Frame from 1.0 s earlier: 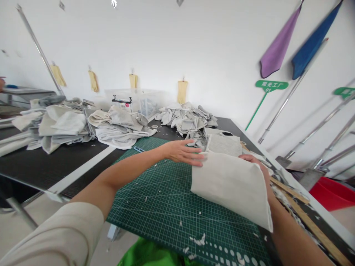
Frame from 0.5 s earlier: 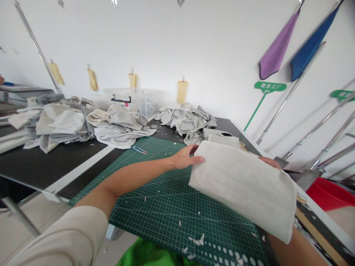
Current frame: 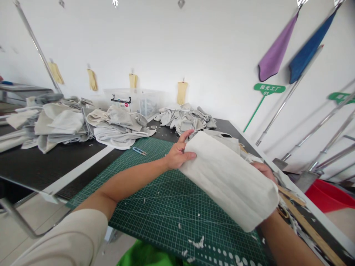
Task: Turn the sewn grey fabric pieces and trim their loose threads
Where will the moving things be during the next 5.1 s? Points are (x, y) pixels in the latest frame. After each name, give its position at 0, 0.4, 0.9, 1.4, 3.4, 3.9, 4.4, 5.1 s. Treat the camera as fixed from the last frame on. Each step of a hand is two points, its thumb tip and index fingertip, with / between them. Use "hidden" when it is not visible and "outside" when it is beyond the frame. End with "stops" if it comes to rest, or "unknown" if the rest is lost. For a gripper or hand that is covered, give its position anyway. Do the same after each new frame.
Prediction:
light grey fabric piece: (229, 177) (223, 190) (222, 199) (215, 162) (147, 106) (117, 111) stops
left hand: (196, 157)/(197, 154) (193, 161)/(197, 159) (190, 174)/(188, 170) (191, 143)/(190, 141) (139, 112)/(140, 112) (148, 136)/(148, 133) (147, 145)/(144, 142) (146, 147)/(142, 143)
right hand: (251, 175)/(251, 169) (259, 188)/(250, 182) (267, 197)/(248, 188) (251, 170)/(237, 161) unknown

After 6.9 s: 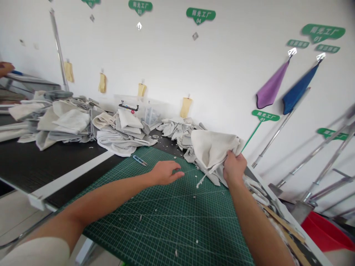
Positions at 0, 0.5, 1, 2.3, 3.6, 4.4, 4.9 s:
light grey fabric piece: (214, 150) (205, 159) (205, 169) (197, 177) (192, 172) (178, 177) (183, 177)
left hand: (181, 172)/(180, 167) (198, 179)/(194, 184) (189, 163)/(184, 170) (186, 159)/(184, 159) (173, 139)/(169, 145) (177, 139)/(174, 143) (175, 136)/(172, 141)
right hand: (228, 152)/(227, 149) (217, 162)/(215, 159) (218, 168)/(217, 165) (210, 167)/(206, 166) (218, 177)/(216, 175) (201, 210)/(197, 189) (223, 179)/(219, 179)

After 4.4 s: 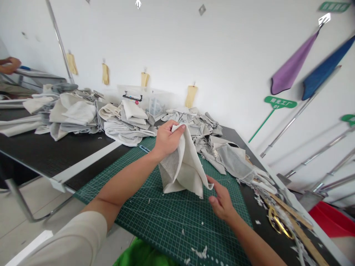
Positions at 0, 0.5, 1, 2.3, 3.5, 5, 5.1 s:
light grey fabric piece: (184, 164) (189, 165) (223, 151) (232, 164) (198, 188) stops
left hand: (183, 126)/(180, 130) (181, 123)/(178, 129) (196, 104)/(191, 108) (212, 90)/(204, 98) (183, 184)/(184, 182) (184, 168)/(182, 163) (183, 168)/(181, 164)
right hand: (207, 195)/(204, 177) (231, 166)/(227, 167) (300, 111)/(284, 115) (329, 98)/(315, 115) (218, 209)/(218, 207) (222, 178)/(218, 173) (222, 178)/(218, 175)

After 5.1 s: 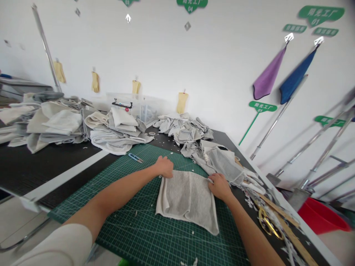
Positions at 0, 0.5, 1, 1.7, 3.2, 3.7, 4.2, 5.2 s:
light grey fabric piece: (188, 197) (189, 194) (195, 185) (193, 173) (193, 186) (193, 186) (194, 195) (197, 193)
left hand: (172, 175)/(170, 171) (173, 165)/(173, 164) (174, 153)/(174, 154) (170, 143)/(169, 142) (175, 151)/(173, 157) (173, 163)/(174, 154) (202, 169)/(204, 154) (199, 165)/(201, 155)
right hand: (211, 183)/(207, 180) (216, 176)/(216, 177) (227, 170)/(227, 167) (229, 171)/(228, 165) (222, 173)/(221, 170) (216, 178)/(218, 172) (204, 171)/(202, 168) (208, 177)/(205, 167)

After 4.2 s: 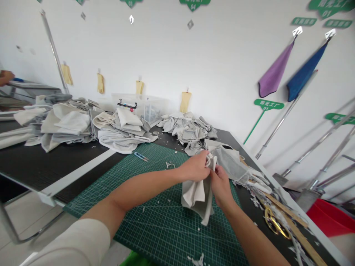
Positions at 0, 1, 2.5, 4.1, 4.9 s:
light grey fabric piece: (200, 192) (203, 190) (210, 174) (214, 173) (223, 189)
left hand: (207, 167)/(209, 152) (204, 163)/(207, 153) (197, 153)/(193, 151) (197, 151)/(196, 151) (179, 163)/(186, 162)
right hand: (209, 169)/(207, 166) (214, 174)/(211, 165) (228, 179)/(230, 172) (228, 190)/(225, 183) unknown

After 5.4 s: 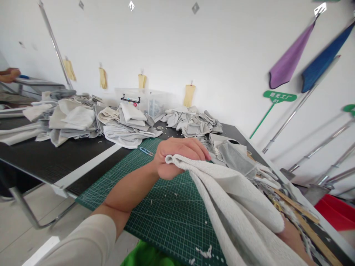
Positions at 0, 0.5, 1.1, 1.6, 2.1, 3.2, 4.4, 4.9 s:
light grey fabric piece: (236, 207) (233, 201) (221, 189) (226, 183) (221, 182) (228, 185) (242, 182) (210, 192)
left hand: (190, 170)/(195, 170) (201, 157)/(207, 153) (205, 161)/(207, 167) (198, 153)/(208, 155) (201, 154)/(201, 155) (208, 158)/(205, 140) (205, 152)/(207, 141) (221, 176)/(229, 163)

